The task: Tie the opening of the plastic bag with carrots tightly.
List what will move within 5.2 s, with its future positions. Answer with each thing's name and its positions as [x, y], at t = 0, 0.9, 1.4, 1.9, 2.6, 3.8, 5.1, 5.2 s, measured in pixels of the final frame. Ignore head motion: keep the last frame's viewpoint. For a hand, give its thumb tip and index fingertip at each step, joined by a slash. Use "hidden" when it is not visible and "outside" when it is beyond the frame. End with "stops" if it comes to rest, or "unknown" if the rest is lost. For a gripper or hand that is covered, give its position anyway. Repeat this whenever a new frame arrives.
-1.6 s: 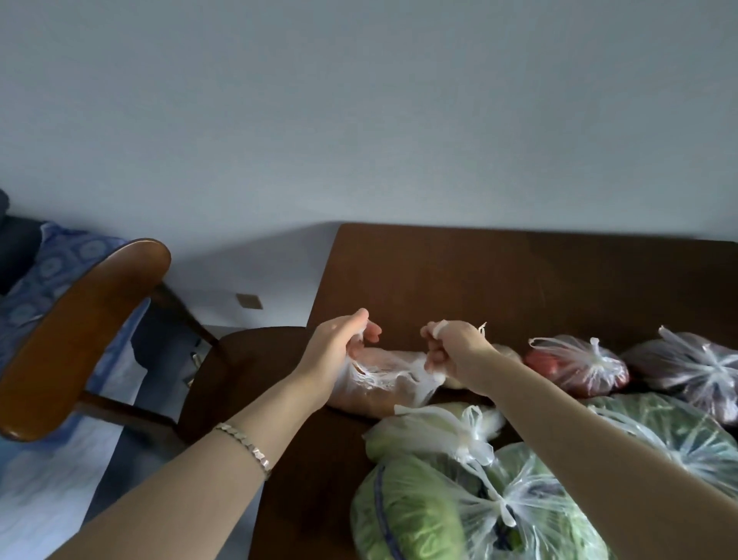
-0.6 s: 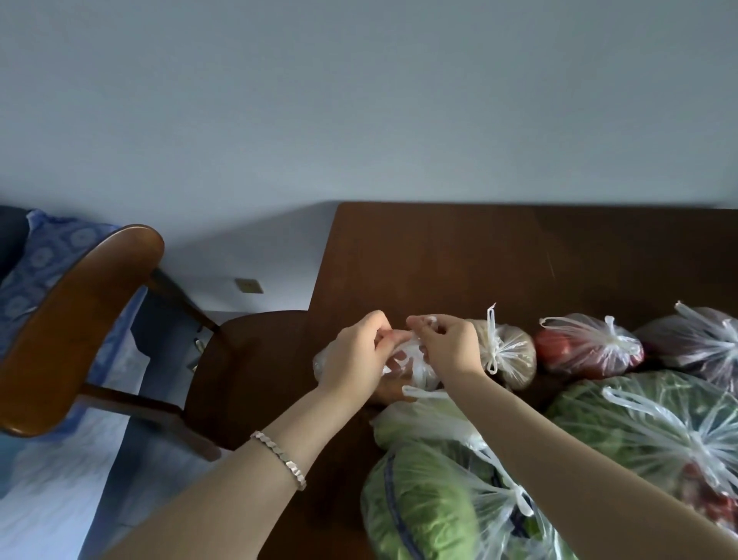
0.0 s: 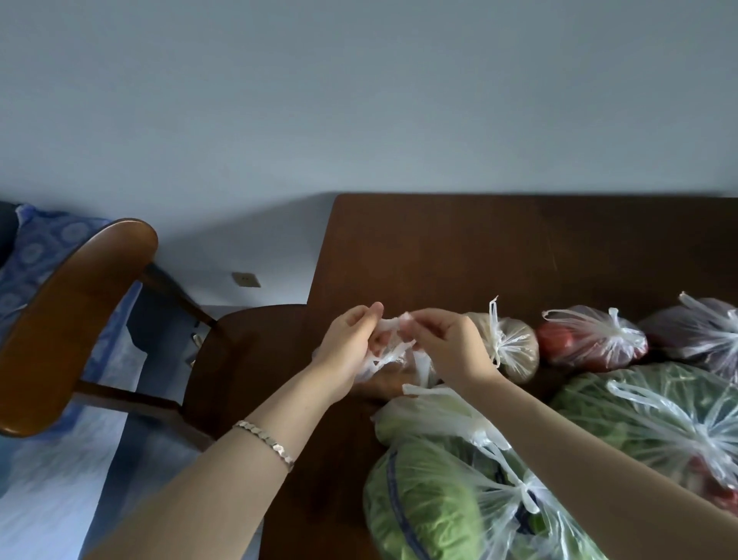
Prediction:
plastic bag of carrots: [383, 367] [388, 349] [378, 364] [377, 361] [380, 360] [377, 375] stops
left hand: [384, 303]/[390, 331] [399, 292]/[404, 307] [392, 293]/[398, 301] [400, 276]/[405, 273] [387, 331]/[385, 332] [388, 346]/[380, 354] [386, 340]/[387, 347] [385, 339]/[387, 343]
right hand: [399, 320]/[392, 326] [417, 260]/[417, 293] [389, 320]/[380, 331] [367, 340]/[381, 355] [398, 321]/[390, 344] [386, 351]/[378, 345] [390, 350]/[377, 337] [387, 350]/[383, 349]

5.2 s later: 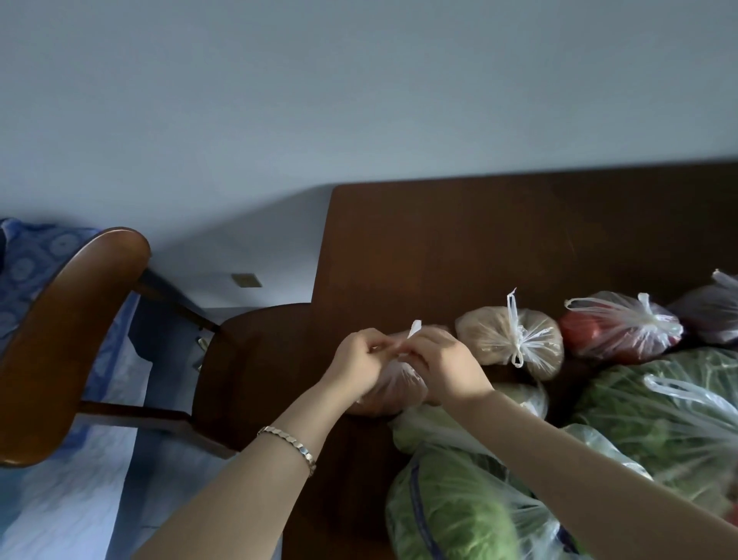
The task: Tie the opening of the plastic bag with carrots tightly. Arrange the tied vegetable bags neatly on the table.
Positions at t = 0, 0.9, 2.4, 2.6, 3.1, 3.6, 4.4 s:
plastic bag of carrots: [394, 379] [402, 364] [361, 203] stops
plastic bag of potatoes: [511, 339] [501, 335] [413, 191] stops
plastic bag of pale green squash: [452, 425] [452, 425] [452, 425] [452, 425] [464, 403] [457, 403] [345, 309]
plastic bag of two cabbages: [502, 506] [502, 506] [502, 506] [502, 506] [502, 506] outside [429, 294]
left hand: [397, 344]/[399, 349] [416, 375]/[418, 341] [392, 227]/[372, 189] [425, 290]/[427, 302] [560, 487]/[508, 434] [456, 393]/[446, 384] [332, 245]/[339, 263]
right hand: [400, 357]/[396, 355] [507, 339]/[499, 308] [427, 214]/[420, 197] [468, 272]/[454, 273] [582, 516]/[564, 455] [549, 492]/[594, 517] [450, 260]/[462, 277]

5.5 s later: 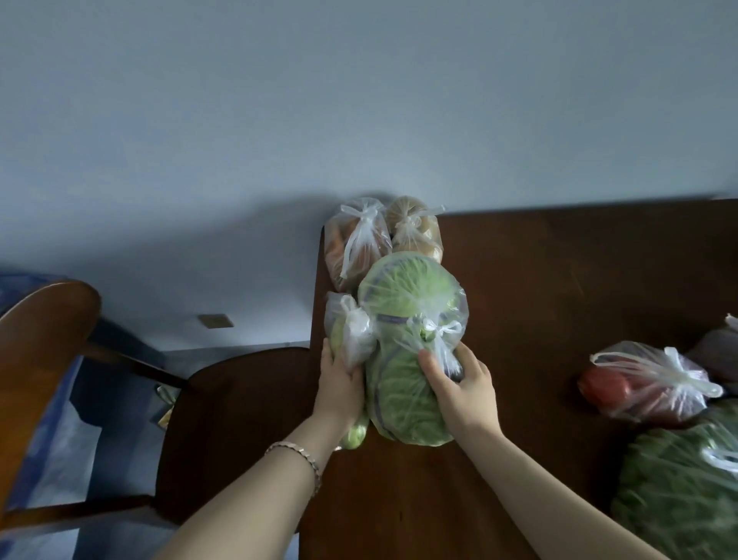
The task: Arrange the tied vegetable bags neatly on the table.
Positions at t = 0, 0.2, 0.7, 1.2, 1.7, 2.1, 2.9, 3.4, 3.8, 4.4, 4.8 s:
plastic bag of pale green squash: [347, 367] [347, 369] [309, 368] stops
plastic bag of two cabbages: [413, 346] [415, 346] [375, 333] stops
small plastic bag of red tomatoes: [646, 382] [646, 382] [646, 382] [658, 383] [643, 362] [527, 264] [460, 224] [464, 222] [462, 233] stops
plastic bag of red onions: [717, 352] [717, 352] [717, 352] [702, 363] [718, 370] [597, 284] [514, 235] [525, 232] stops
plastic bag of greens and red chilies: [686, 491] [686, 491] [686, 491] [686, 491] [686, 491] [686, 491] [686, 491] [686, 491] [686, 491] [722, 509] [594, 433]
left hand: [364, 355]/[348, 329] [367, 363]/[354, 336] [631, 384]/[645, 396] [700, 392]/[676, 366] [650, 328]/[646, 329] [531, 235]/[526, 237] [495, 248]/[484, 214] [495, 250]/[478, 224] [727, 409]/[690, 418] outside [632, 407]/[615, 415]
right hand: [420, 351]/[438, 338] [426, 352]/[460, 342] [690, 376]/[683, 385] outside outside [635, 252]/[657, 250] [527, 236]/[549, 210] [572, 250]/[562, 238] outside/[735, 388] outside [729, 531]/[700, 447]

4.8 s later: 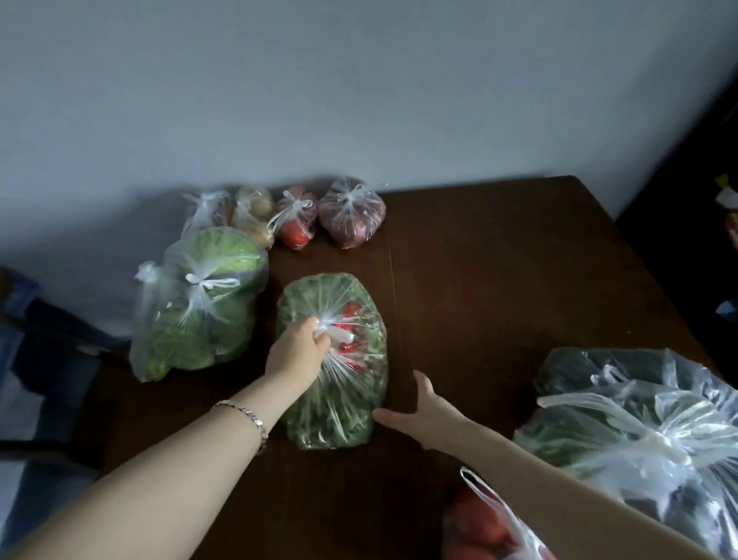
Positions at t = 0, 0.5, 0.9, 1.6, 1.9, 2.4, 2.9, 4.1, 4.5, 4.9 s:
plastic bag of greens and red chilies: [332, 359] [317, 312] [309, 304] [297, 302] stops
narrow plastic bag of green cucumbers: [623, 445] [623, 445] [623, 445] [623, 445] [613, 431] [509, 363] [439, 335] [387, 302] stops
large plastic bag of dark vegetables: [657, 398] [657, 398] [657, 398] [657, 398] [657, 398] [591, 442] [583, 414] [447, 245] [441, 237] [440, 227]
left hand: [321, 329]/[317, 337] [296, 264]/[290, 258] [317, 299]/[319, 283] [592, 382]/[590, 386] [638, 450]/[604, 381] [519, 330]/[509, 336] [435, 299]/[426, 294] [441, 229]/[411, 219] [437, 237]/[413, 222] [437, 268]/[432, 256]
right hand: [370, 414]/[414, 368] [296, 340]/[351, 324] [362, 352]/[367, 349] [662, 423]/[667, 404] [645, 391]/[667, 400] [657, 434]/[659, 415] [604, 353]/[615, 364] [471, 228]/[500, 233] [455, 260]/[476, 268] [470, 273]/[473, 286]

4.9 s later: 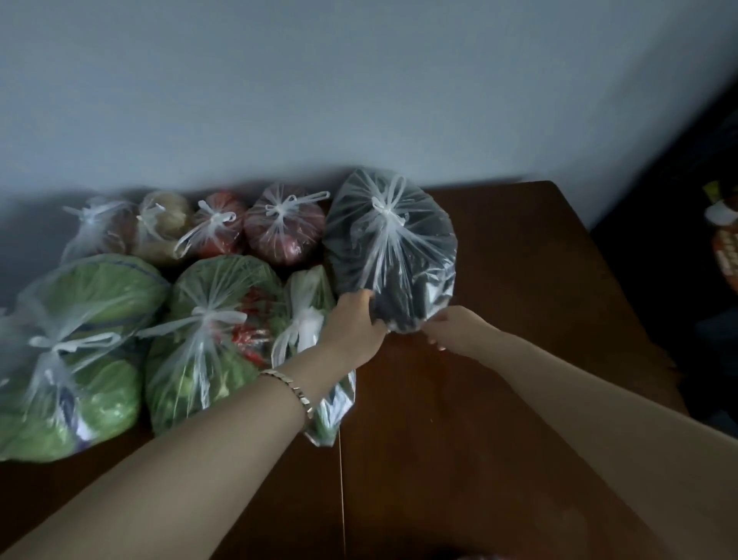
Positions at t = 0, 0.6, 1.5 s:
large plastic bag of tomatoes: hidden outside [430, 401]
left hand: [379, 316]/[377, 297] [376, 531]/[392, 552] [350, 422]/[361, 382]
right hand: [421, 322]/[426, 334] outside [447, 384]/[433, 379]

